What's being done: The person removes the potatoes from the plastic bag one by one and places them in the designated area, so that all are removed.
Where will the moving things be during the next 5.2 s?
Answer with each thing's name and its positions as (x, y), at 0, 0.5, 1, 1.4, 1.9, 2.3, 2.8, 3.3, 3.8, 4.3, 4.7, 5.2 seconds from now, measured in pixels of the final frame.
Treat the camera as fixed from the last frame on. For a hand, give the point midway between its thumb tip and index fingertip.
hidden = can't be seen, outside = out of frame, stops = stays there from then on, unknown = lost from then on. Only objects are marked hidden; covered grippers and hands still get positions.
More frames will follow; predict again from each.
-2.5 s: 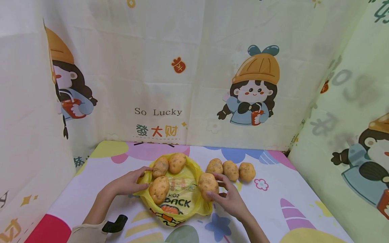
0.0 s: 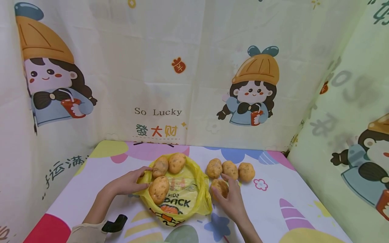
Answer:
large oval yellow potato: (159, 190) (159, 190) (159, 190) (159, 190) (159, 190) (159, 190) (159, 190) (159, 189) (159, 188) (161, 189) (164, 187) (169, 187)
right hand: (217, 183) (204, 182) (187, 186) (178, 188) (170, 188) (165, 186) (160, 185) (158, 186) (157, 186) (160, 186) (165, 185) (170, 185)

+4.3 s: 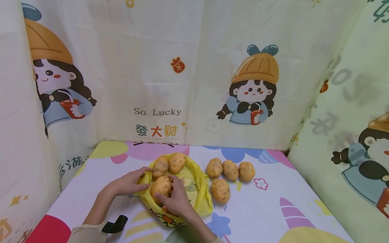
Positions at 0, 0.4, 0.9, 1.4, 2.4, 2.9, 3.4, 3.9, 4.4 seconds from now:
large oval yellow potato: (161, 189) (164, 188) (170, 187) (177, 188) (192, 191) (203, 193) (216, 190) (225, 186) (235, 184)
right hand: (160, 186) (165, 185) (170, 185) (178, 186) (194, 189) (205, 191) (218, 189) (228, 185) (239, 182)

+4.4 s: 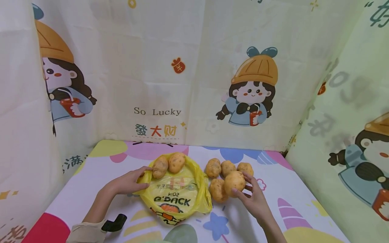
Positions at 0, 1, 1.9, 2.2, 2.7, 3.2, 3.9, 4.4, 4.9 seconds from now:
large oval yellow potato: (234, 184) (239, 190) (238, 193) stops
right hand: (238, 182) (242, 189) (241, 191) (243, 189) (236, 185) (223, 186) (203, 189) (192, 189) (188, 186)

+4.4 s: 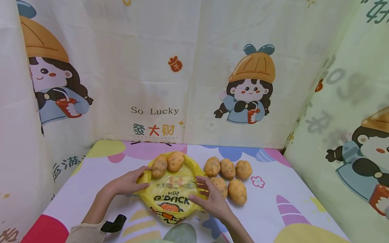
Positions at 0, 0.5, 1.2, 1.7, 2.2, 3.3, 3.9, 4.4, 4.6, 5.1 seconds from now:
right hand: (192, 188) (188, 185) (182, 174) (179, 168) (178, 166) (174, 161) (176, 161) (177, 162) (178, 162) (179, 164)

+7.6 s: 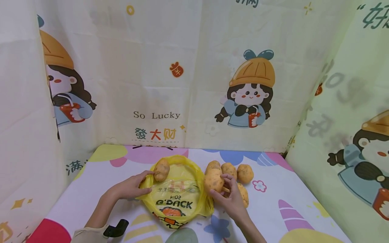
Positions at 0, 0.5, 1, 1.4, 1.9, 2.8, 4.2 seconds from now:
yellow-brown potato: (213, 181) (224, 185) (234, 187) (241, 188) (252, 185) (258, 193) (259, 196)
right hand: (216, 185) (226, 189) (237, 190) (244, 191) (257, 187) (262, 195) (261, 190)

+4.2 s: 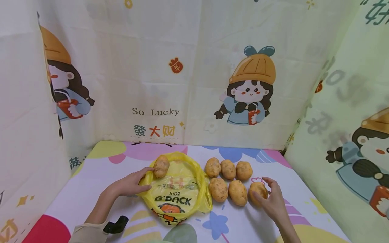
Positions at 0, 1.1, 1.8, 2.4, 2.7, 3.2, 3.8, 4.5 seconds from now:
right hand: (260, 187) (230, 180) (212, 181) (200, 183) (195, 183) (188, 182) (178, 178) (169, 174)

